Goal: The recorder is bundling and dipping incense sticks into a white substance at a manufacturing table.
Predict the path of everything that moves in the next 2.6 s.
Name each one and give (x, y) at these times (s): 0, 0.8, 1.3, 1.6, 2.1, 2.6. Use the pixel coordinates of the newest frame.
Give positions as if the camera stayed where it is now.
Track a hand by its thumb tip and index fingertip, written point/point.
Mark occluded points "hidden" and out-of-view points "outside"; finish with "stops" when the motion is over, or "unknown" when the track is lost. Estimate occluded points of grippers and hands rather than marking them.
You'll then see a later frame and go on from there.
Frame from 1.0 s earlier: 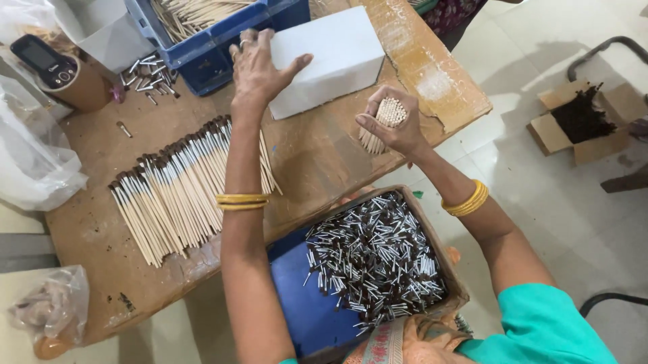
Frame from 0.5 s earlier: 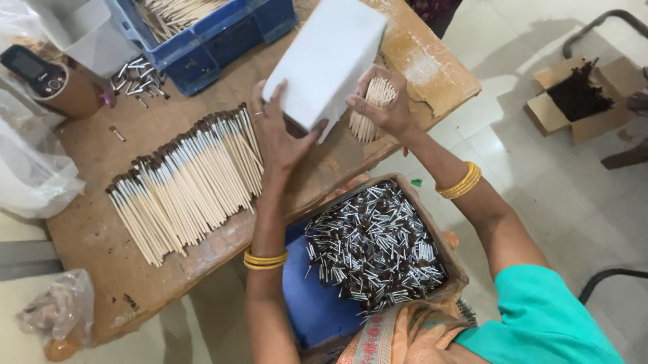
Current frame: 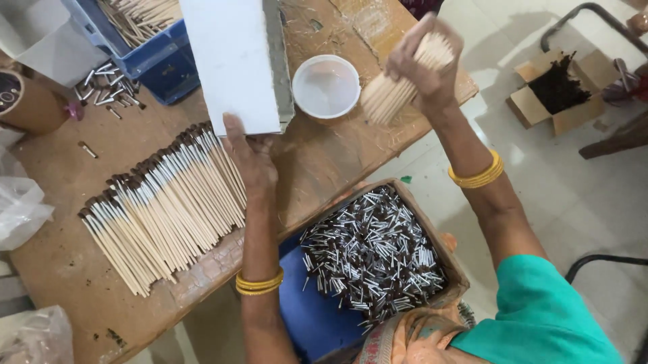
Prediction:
white rectangular box: (237, 56) (251, 57) (255, 60) (251, 63) (254, 62) (276, 56)
bundle of wooden sticks: (407, 77) (332, 69) (345, 54) (358, 44) (332, 60) (340, 54)
left hand: (228, 123)/(239, 108) (241, 120)/(241, 109) (246, 116)/(240, 102) (241, 116)/(239, 103) (245, 110)/(237, 98) (262, 102)/(251, 89)
right hand: (394, 59)/(404, 53) (301, 65)/(313, 58) (337, 27)/(343, 26) outside/(379, 6) (303, 57)/(316, 55) (321, 47)/(328, 40)

